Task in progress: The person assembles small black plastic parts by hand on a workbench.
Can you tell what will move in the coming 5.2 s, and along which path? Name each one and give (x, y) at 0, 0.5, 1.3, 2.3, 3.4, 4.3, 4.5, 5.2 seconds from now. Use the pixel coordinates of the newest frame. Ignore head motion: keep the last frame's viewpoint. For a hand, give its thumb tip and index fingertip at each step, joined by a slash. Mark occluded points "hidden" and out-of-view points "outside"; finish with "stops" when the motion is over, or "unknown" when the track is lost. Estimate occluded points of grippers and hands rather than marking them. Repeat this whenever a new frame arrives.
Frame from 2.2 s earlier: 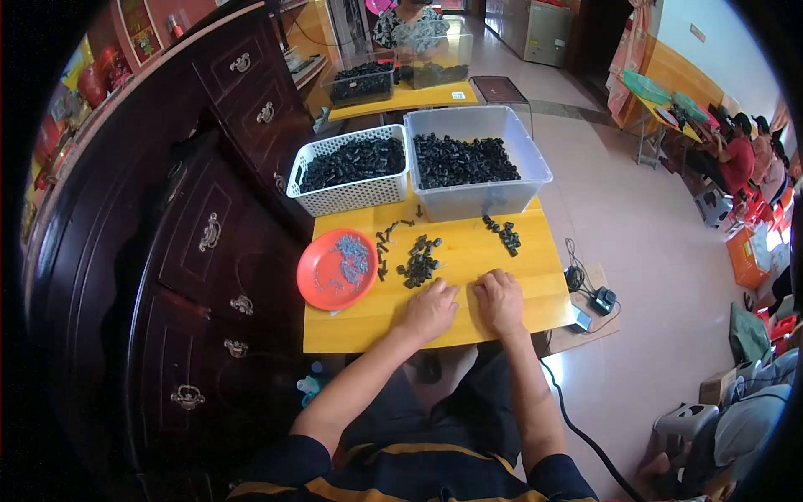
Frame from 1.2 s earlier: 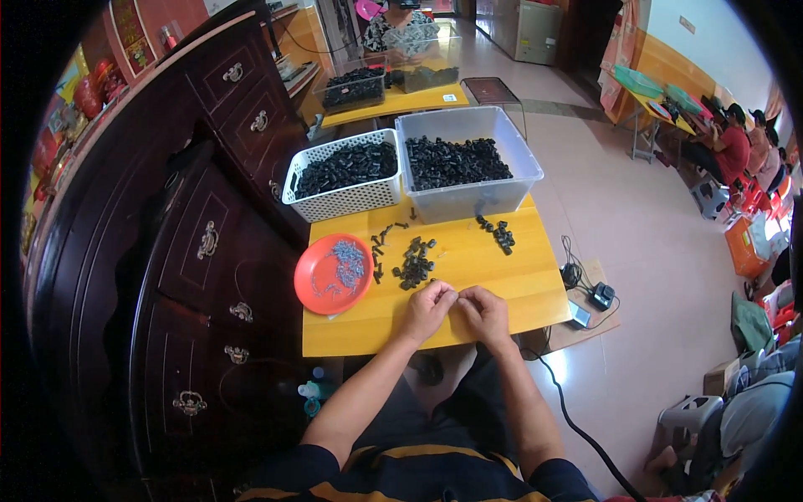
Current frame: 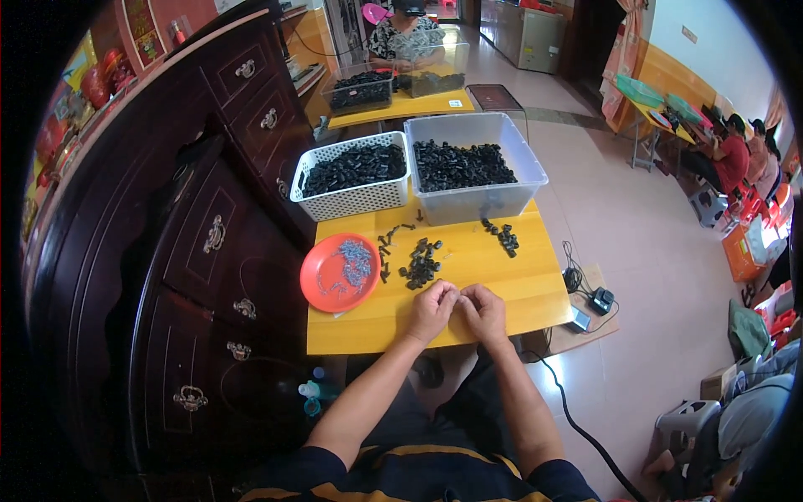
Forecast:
left hand: (458, 292)/(455, 293) (453, 288)/(453, 293) (457, 291)/(455, 294) (455, 295)/(453, 279) (456, 295)/(458, 291) (395, 311)/(396, 306) (396, 315)/(397, 311) (426, 299)/(427, 295)
right hand: (463, 298)/(465, 297) (465, 292)/(465, 299) (466, 294)/(467, 293) (470, 293)/(469, 290) (469, 291)/(471, 286) (454, 289)/(457, 271) (442, 286)/(445, 274) (444, 303)/(443, 294)

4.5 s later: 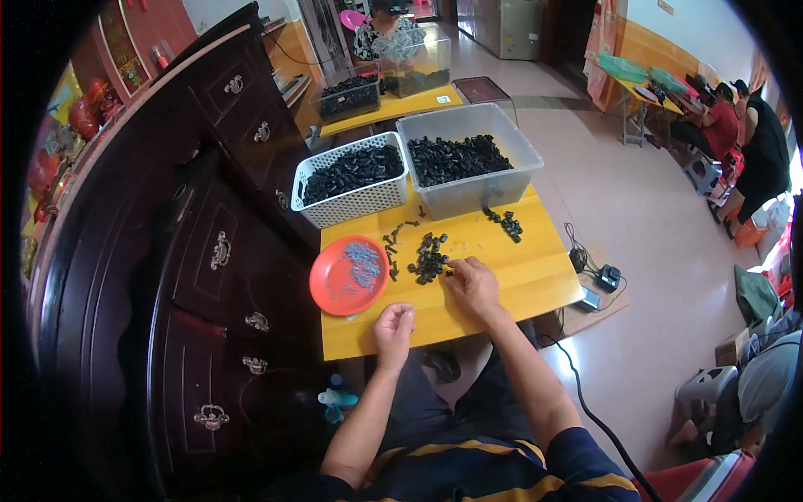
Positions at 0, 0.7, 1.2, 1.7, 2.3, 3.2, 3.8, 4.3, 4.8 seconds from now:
black plastic cap: (448, 272) (452, 288) (451, 290) (456, 285) (459, 281) (460, 281) (456, 285) (453, 290) (456, 292)
left hand: (410, 312)/(410, 307) (438, 293)/(438, 289) (443, 292)/(445, 288) (424, 288)/(425, 277) (444, 290)/(445, 278) (436, 286)/(437, 284) (447, 286)/(448, 281) (447, 289)/(449, 285) (451, 290)/(450, 288)
right hand: (452, 278)/(453, 266) (456, 295)/(454, 286) (454, 296)/(452, 287) (457, 289)/(455, 281) (461, 286)/(458, 279) (462, 285)/(458, 278) (460, 288)/(458, 283) (456, 292)/(454, 289) (457, 295)/(457, 293)

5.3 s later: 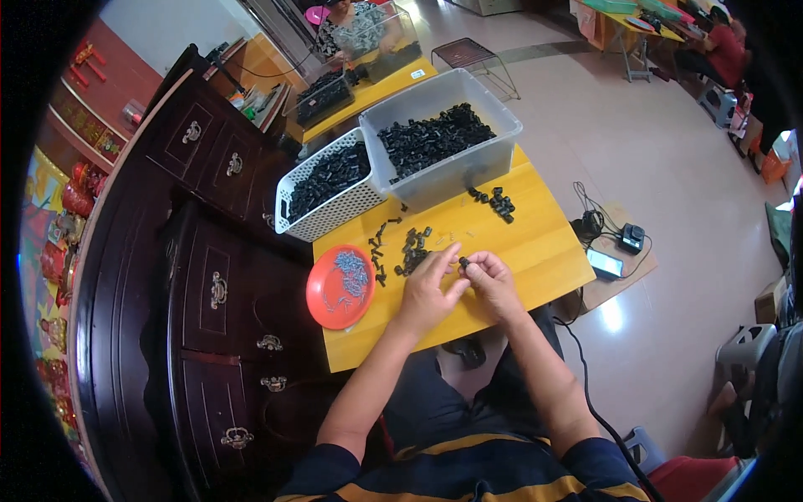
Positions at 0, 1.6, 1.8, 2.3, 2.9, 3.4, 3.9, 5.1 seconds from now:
black plastic cap: hidden hidden (416, 284) (416, 284) (416, 284) (418, 283) (429, 297) (423, 305)
left hand: (466, 281)/(458, 247) (459, 282)/(462, 258) (382, 238)/(380, 224) (370, 247)/(370, 242) (391, 243)/(389, 243) (405, 366)/(406, 363) (398, 329)/(400, 324) (413, 307)/(415, 302)
right hand: (469, 266)/(467, 262) (467, 275)/(462, 276) (456, 289)/(455, 288) (456, 285)/(454, 285) (453, 288)/(453, 286) (422, 287)/(423, 280) (435, 299)/(433, 298) (426, 313)/(422, 304)

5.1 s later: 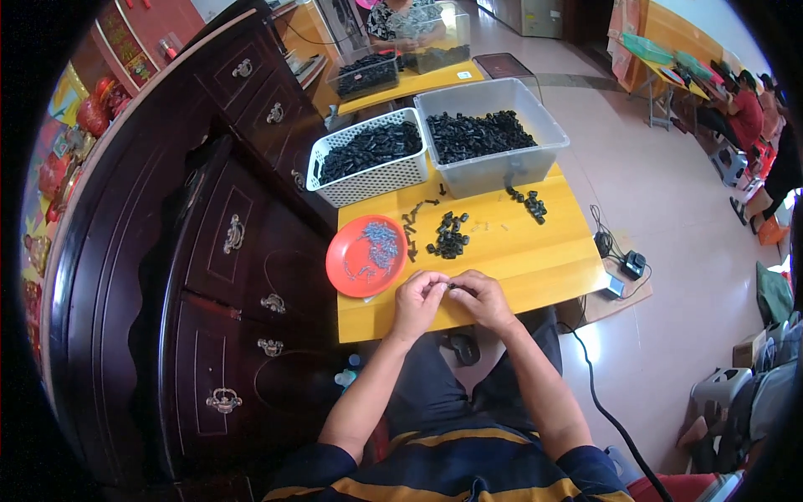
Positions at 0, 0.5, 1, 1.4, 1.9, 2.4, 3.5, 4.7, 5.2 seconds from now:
black plastic cap: (452, 286) (455, 281) (459, 277) (471, 269) (468, 271) (465, 274) (467, 270) (456, 282) (456, 277)
left hand: (442, 286)/(445, 281) (445, 290)/(448, 284) (437, 270)/(438, 255) (458, 276)/(461, 256) (456, 282)/(464, 262) (445, 270)/(444, 251) (452, 273)/(451, 265) (450, 279)/(452, 276) (455, 279)/(457, 276)
right hand: (453, 294)/(450, 284) (450, 298)/(449, 290) (462, 282)/(455, 276) (474, 272)/(464, 267) (471, 274)/(461, 269) (469, 279)/(460, 274) (471, 273)/(462, 267) (459, 283)/(457, 283) (459, 281)/(456, 278)

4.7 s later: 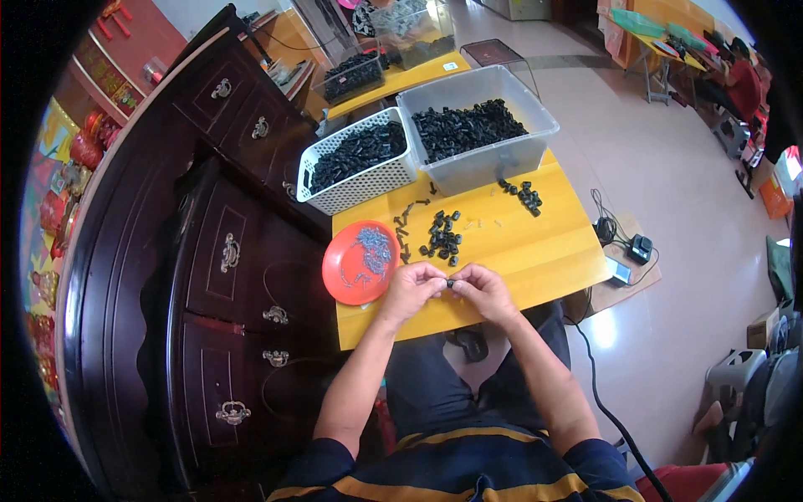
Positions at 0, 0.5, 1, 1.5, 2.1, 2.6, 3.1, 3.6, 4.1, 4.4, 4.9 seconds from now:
black plastic cap: (450, 284) (451, 278) (461, 267) (454, 264) hidden hidden hidden hidden hidden hidden hidden
black plastic cap: hidden hidden hidden hidden hidden hidden (454, 276) (452, 273) (464, 269) (463, 272) (469, 265)
left hand: (444, 281)/(445, 278) (449, 281)/(450, 277) (464, 278)/(464, 252) (456, 272)/(450, 255) (342, 189)/(334, 165) (454, 273)/(455, 252) (458, 282)/(452, 273) (454, 281)/(447, 270) (451, 243)/(453, 230) (464, 229)/(460, 223) (451, 249)/(450, 249)
right hand: (454, 284)/(452, 283) (454, 282)/(451, 279) (464, 269)/(460, 267) (476, 262)/(461, 264) (474, 265)/(462, 268) (483, 261)/(471, 262) (478, 264)/(468, 264) (470, 266)/(466, 266) (467, 269)/(460, 263) (468, 269)/(465, 266) (475, 264)/(473, 261)

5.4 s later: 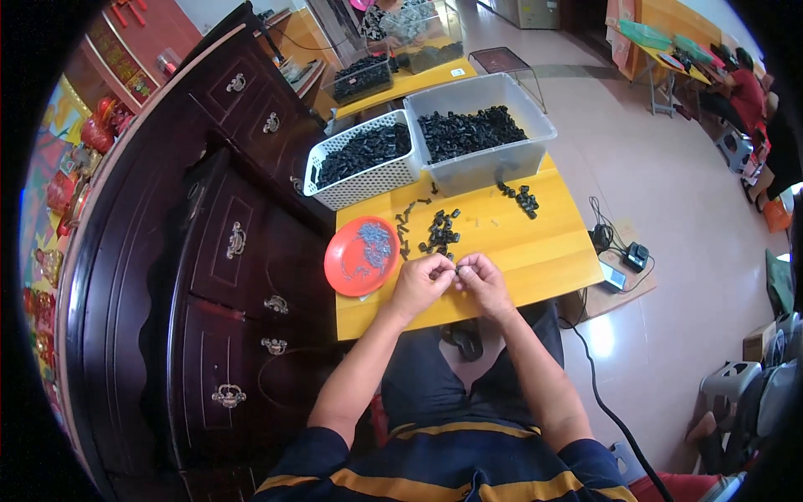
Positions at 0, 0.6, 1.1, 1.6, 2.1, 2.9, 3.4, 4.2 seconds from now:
black plastic cap: (458, 270) (463, 270) (463, 268) (466, 265) (471, 262) (477, 263) (469, 272) (455, 282)
black plastic pin: hidden hidden hidden hidden hidden hidden (436, 313) (447, 281)
left hand: (452, 272)/(451, 269) (432, 264)/(427, 252) (437, 257)/(430, 254) (430, 289)/(433, 285) (473, 388)/(473, 386) (456, 384)/(458, 381) (434, 315)/(434, 310) (444, 283)/(442, 278)
right hand: (462, 267)/(460, 266) (467, 265)/(463, 266) (469, 263)/(465, 264) (470, 264)/(467, 263) (479, 257)/(474, 255) (485, 259)/(481, 256) (475, 268)/(472, 267) (461, 279)/(457, 279)

